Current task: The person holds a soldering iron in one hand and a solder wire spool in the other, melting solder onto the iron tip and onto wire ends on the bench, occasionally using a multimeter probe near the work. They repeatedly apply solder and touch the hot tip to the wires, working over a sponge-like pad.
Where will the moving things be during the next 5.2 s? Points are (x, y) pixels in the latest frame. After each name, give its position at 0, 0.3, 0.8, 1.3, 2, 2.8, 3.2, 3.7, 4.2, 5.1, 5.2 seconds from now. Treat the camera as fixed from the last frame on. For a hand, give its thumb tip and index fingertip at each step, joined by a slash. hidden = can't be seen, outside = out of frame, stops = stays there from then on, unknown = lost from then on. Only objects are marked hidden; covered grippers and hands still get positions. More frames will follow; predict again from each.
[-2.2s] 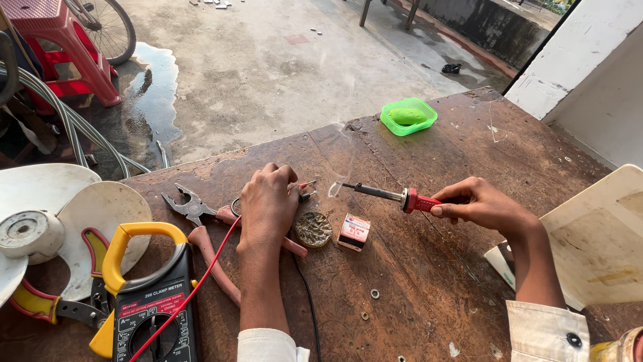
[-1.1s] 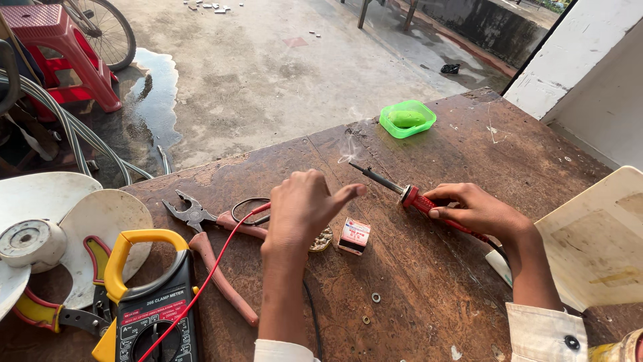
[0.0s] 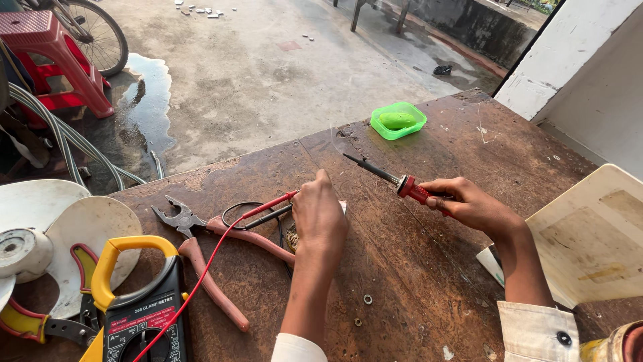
red-handled soldering iron: (405, 186) (400, 178) (399, 184) (399, 195) (396, 199) stops
small boxed solder wire spool: (342, 208) (324, 200) hidden hidden hidden hidden hidden hidden hidden hidden hidden
left hand: (323, 192)/(327, 189) (307, 175)/(312, 174) (293, 177)/(295, 179) (299, 180)/(294, 181) (297, 186)/(298, 188) (300, 184)/(303, 188) (299, 187)/(302, 188) (300, 188)/(304, 189) (302, 189)/(307, 189) (305, 187)/(310, 188) (307, 186)/(310, 187)
right hand: (424, 202)/(413, 190) (421, 193)/(411, 182) (414, 202)/(413, 187) (418, 208)/(413, 197) (417, 211)/(411, 201) stops

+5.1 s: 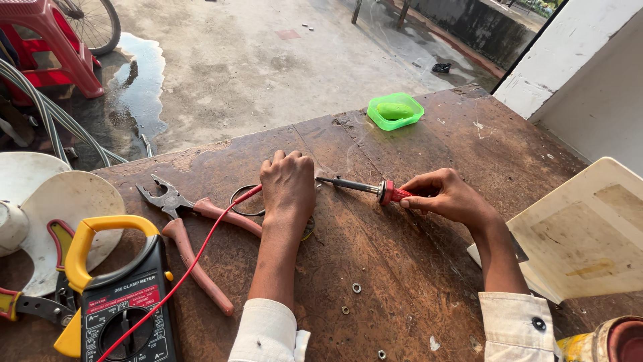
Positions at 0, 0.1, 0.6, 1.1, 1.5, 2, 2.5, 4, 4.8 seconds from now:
small boxed solder wire spool: hidden hidden (299, 179) (290, 174) (271, 165) (275, 189) (284, 191) (253, 235) (267, 230)
left hand: (298, 176)/(303, 177) (301, 175)/(303, 176) (302, 183)/(292, 167) (286, 148)/(290, 149) (262, 120)/(269, 126) (284, 145)/(285, 153) (293, 165)/(286, 156) (275, 193)/(284, 189) (287, 176)/(293, 176)

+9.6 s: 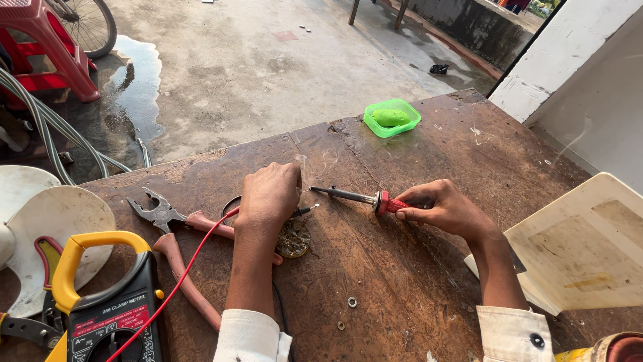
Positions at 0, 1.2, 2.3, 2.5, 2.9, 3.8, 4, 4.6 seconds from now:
small boxed solder wire spool: hidden (259, 230) (274, 225) (272, 225) (275, 224) (281, 221) (283, 220) (286, 217)
left hand: (289, 187)/(291, 188) (281, 224)/(271, 205) (293, 217)/(291, 206) (293, 216)/(290, 205) (295, 215)/(292, 204) (301, 213)/(294, 204) (305, 211)/(296, 202) (306, 208)/(300, 199)

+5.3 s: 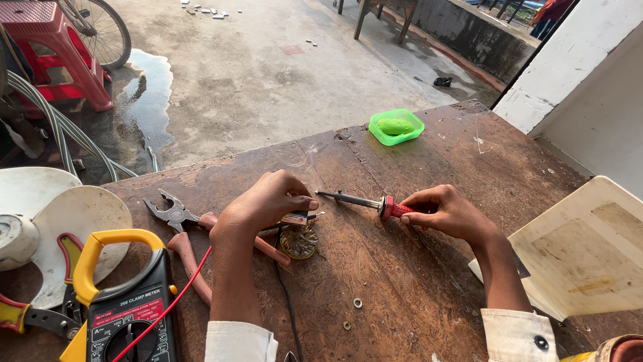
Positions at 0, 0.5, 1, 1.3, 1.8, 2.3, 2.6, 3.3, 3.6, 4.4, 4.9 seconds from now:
small boxed solder wire spool: (294, 217) (297, 215) (291, 212) (273, 206) (347, 251) (393, 296) (390, 281) (253, 184) (253, 188) hidden hidden
left hand: (317, 205)/(308, 201) (319, 204)/(309, 200) (313, 199)/(306, 195) (292, 187)/(298, 190) (364, 209)/(380, 244) (430, 275)/(397, 290) (428, 258)/(382, 272) (248, 161)/(248, 157) (250, 161)/(255, 165) (303, 167)/(288, 180) (309, 170)/(294, 179)

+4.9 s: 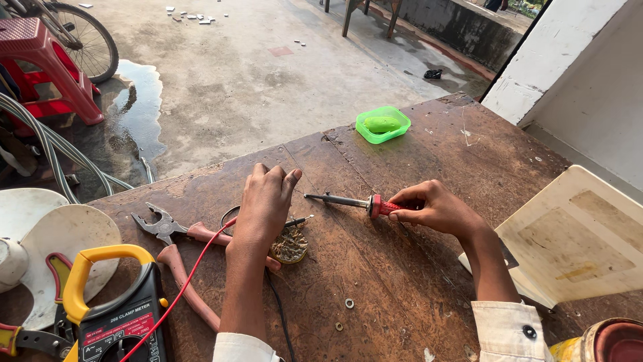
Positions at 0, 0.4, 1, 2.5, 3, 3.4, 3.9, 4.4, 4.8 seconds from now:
red multimeter probe: (230, 222) (230, 222) (230, 222) (230, 222) (254, 208) (258, 206) (268, 209) (273, 207) (274, 206)
left hand: (299, 172)/(285, 182) (299, 172)/(284, 185) (291, 163)/(278, 178) (383, 303)/(405, 292) (231, 215)/(208, 201) (264, 220)/(244, 209) (257, 221)/(255, 211) (263, 221)/(260, 209) (265, 221)/(262, 208)

